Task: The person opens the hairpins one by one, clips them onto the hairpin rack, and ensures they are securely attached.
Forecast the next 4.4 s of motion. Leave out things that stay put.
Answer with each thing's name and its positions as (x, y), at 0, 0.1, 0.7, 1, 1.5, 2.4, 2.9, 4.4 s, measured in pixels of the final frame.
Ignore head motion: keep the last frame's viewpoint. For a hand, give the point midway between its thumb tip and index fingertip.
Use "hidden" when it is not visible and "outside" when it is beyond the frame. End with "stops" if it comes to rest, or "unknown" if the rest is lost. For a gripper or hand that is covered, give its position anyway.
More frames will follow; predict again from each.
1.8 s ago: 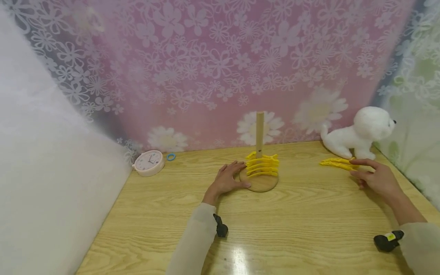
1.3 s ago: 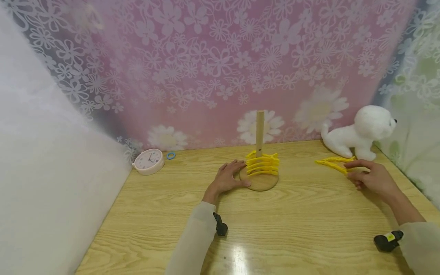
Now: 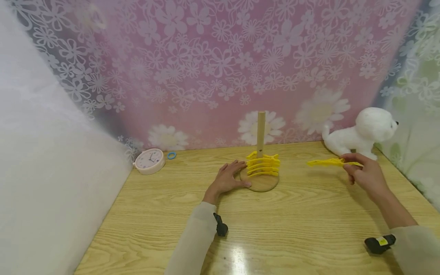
yellow hairpin: (325, 163) (322, 161) (302, 150) (292, 148) (278, 149) (263, 150) stops
right hand: (345, 161) (342, 159) (321, 151) (311, 148) (293, 148) (280, 149) (279, 151) (315, 157)

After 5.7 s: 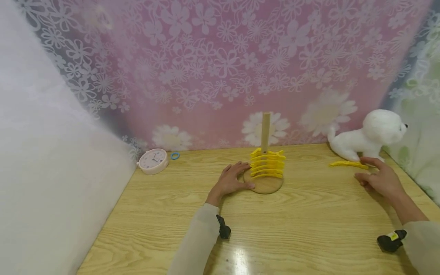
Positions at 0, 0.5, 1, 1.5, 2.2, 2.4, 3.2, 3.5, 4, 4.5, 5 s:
yellow hairpin: (349, 163) (345, 172) (337, 174) (335, 174) (315, 159) (306, 154) (284, 148) (273, 148) (267, 149) (267, 151) (268, 153)
right hand: (359, 165) (353, 169) (350, 173) (351, 174) (334, 162) (326, 157) (297, 148) (288, 148) (284, 148) stops

